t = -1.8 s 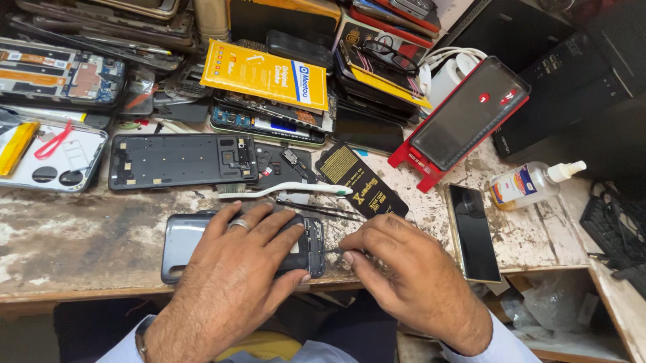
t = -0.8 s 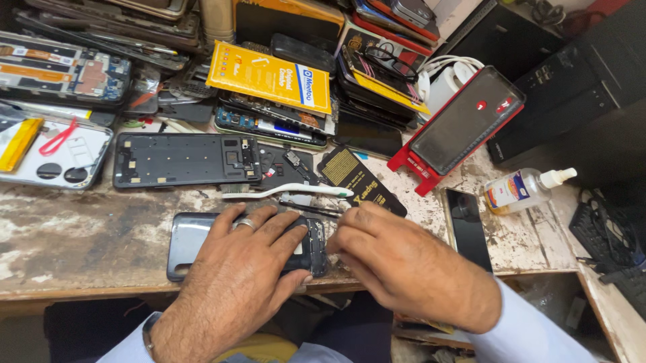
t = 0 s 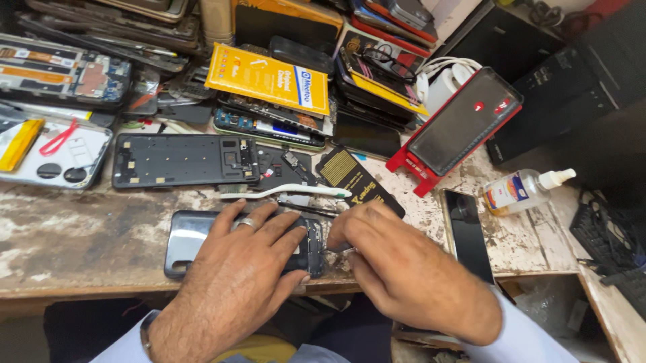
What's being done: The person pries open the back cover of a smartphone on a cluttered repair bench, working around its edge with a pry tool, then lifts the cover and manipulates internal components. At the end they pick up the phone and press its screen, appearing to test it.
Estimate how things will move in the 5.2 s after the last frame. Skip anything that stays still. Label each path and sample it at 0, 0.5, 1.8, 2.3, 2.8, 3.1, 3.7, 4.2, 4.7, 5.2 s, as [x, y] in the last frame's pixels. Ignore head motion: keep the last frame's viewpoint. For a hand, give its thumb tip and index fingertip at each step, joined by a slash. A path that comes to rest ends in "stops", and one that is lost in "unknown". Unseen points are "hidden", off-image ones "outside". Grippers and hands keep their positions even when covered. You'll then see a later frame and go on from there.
small silver precision screwdriver: [341, 247] [350, 243] [348, 254] [345, 250] [343, 248] [342, 247] [369, 242] [407, 238] [347, 234] [344, 236]
left hand: [308, 277]/[302, 226] [307, 264]/[310, 239] [296, 261]/[305, 232] [299, 262]/[306, 233] [300, 263]/[308, 232] [303, 262]/[306, 236] [327, 250]/[319, 243] [314, 239]/[318, 227] [293, 280]/[288, 217] [300, 278]/[292, 219]
right hand: [348, 262]/[334, 243] [348, 253]/[348, 240] [344, 262]/[342, 247] [343, 260]/[342, 245] [328, 254]/[332, 231] [335, 263]/[339, 241] [357, 255]/[361, 239] [398, 249]/[399, 233] [336, 245]/[338, 230] [337, 250]/[337, 234]

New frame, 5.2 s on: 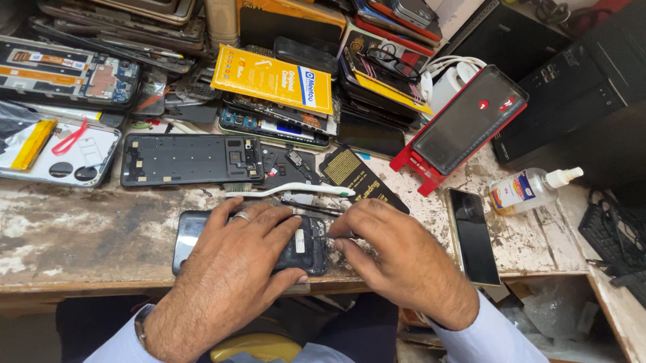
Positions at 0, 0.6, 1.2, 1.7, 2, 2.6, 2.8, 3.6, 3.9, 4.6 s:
small silver precision screwdriver: [348, 235] [344, 231] [339, 227] [354, 229] [382, 231] [406, 229] [383, 233] [355, 233] [346, 228] [348, 228]
left hand: [305, 276]/[296, 218] [305, 275]/[297, 219] [306, 276]/[299, 219] [309, 273]/[301, 211] [332, 247]/[326, 237] [318, 238]/[322, 233] [289, 229]/[289, 219] [306, 275]/[298, 211] stops
right hand: [341, 248]/[341, 233] [328, 224]/[332, 209] [337, 244]/[328, 216] [341, 238]/[346, 226] [372, 238]/[375, 226] [397, 230]/[401, 219] [377, 238]/[377, 227] [345, 242]/[349, 231] [344, 238]/[345, 223] [340, 241]/[343, 225]

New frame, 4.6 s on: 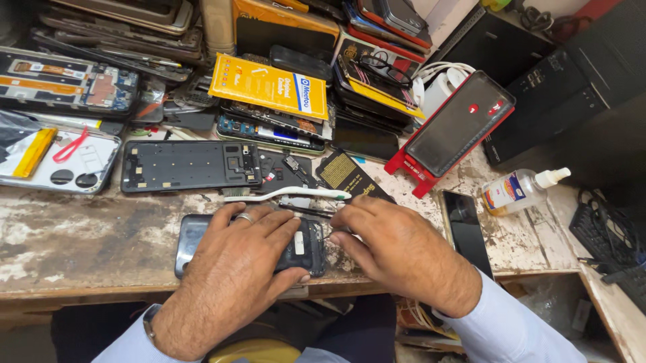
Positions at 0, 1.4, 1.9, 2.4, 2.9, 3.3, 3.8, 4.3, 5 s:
left hand: [303, 277]/[297, 217] [303, 280]/[297, 219] [313, 276]/[310, 218] [308, 259]/[308, 222] [306, 267]/[303, 220] [306, 267]/[303, 220] [306, 269]/[303, 222] [311, 267]/[307, 219] [305, 259]/[299, 216]
right hand: [337, 244]/[341, 227] [338, 240]/[335, 222] [342, 240]/[344, 228] [347, 246]/[345, 235] [341, 248]/[340, 236] [341, 247]/[342, 236] [344, 254]/[328, 233] [338, 246]/[331, 228] [334, 235]/[336, 219]

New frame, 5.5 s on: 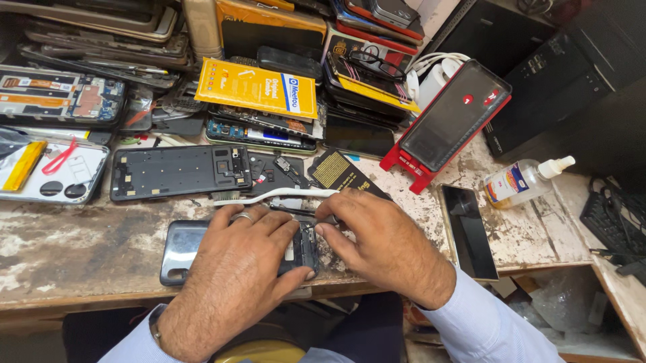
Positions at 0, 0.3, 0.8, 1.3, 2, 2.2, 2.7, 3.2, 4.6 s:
dark blue smartphone with white labels: [239, 252] [242, 252] [242, 251] [241, 251] [239, 252] [236, 253] [236, 253] [242, 251] [252, 251]
small silver precision screwdriver: [333, 221] [322, 215] [323, 216] [325, 216] [346, 216] [359, 221] [385, 214] [341, 211] [337, 214]
left hand: [306, 276]/[292, 225] [311, 276]/[298, 221] [311, 275]/[297, 224] [308, 274]/[296, 225] [310, 255]/[300, 226] [322, 240]/[314, 232] [298, 232]/[312, 218] [301, 280]/[291, 220] [308, 280]/[295, 225]
right hand: [321, 232]/[323, 215] [322, 227]/[316, 208] [325, 233]/[306, 213] [324, 228]/[312, 210] [339, 230]/[337, 216] [351, 234]/[351, 220] [370, 223]/[373, 212] [328, 223]/[332, 209] [327, 224]/[326, 210]

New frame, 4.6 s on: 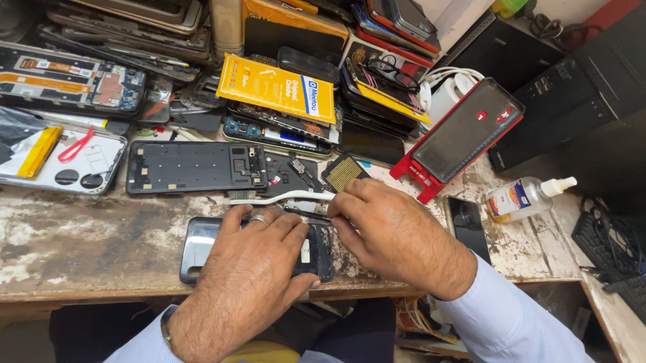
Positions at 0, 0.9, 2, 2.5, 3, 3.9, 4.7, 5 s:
dark blue smartphone with white labels: [257, 251] [256, 252] [258, 257] [260, 253] [257, 253] [254, 263] stops
small silver precision screwdriver: [345, 219] [341, 216] [346, 207] [352, 207] [346, 216] [355, 219] [349, 228] [354, 224]
left hand: [311, 283]/[300, 227] [309, 284]/[298, 231] [316, 289]/[303, 233] [315, 287]/[298, 236] [312, 285]/[297, 235] [317, 299]/[313, 228] [316, 304]/[312, 238] [317, 301]/[313, 236]
right hand: [335, 228]/[334, 214] [336, 232]/[330, 212] [330, 215]/[341, 205] [341, 215]/[348, 205] [340, 230]/[336, 207] [344, 227]/[353, 213] [347, 243]/[340, 225] [344, 236]/[345, 222]

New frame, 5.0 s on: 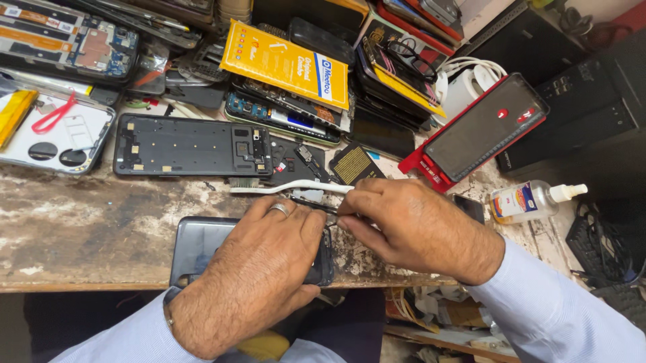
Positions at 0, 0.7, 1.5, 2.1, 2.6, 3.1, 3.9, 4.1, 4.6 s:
dark blue smartphone with white labels: [252, 253] [253, 252] [253, 249] [247, 245] [229, 253] [226, 259] [235, 327] [219, 342] [225, 292]
small silver precision screwdriver: [355, 217] [357, 217] [354, 215] [371, 216] [356, 234] [347, 239] [356, 239] stops
left hand: [312, 293]/[313, 227] [314, 293]/[313, 229] [309, 290]/[313, 224] [304, 290]/[310, 212] [291, 292]/[292, 216] [286, 295]/[299, 214] [276, 315]/[259, 234] [251, 328]/[270, 282] [248, 264]/[255, 227]
right hand: [347, 229]/[347, 215] [346, 229]/[350, 218] [344, 222]/[345, 208] [365, 221]/[364, 209] [350, 242]/[363, 234] [338, 245]/[351, 236] [289, 303]/[284, 274] [282, 310]/[272, 281] [350, 219]/[350, 206]

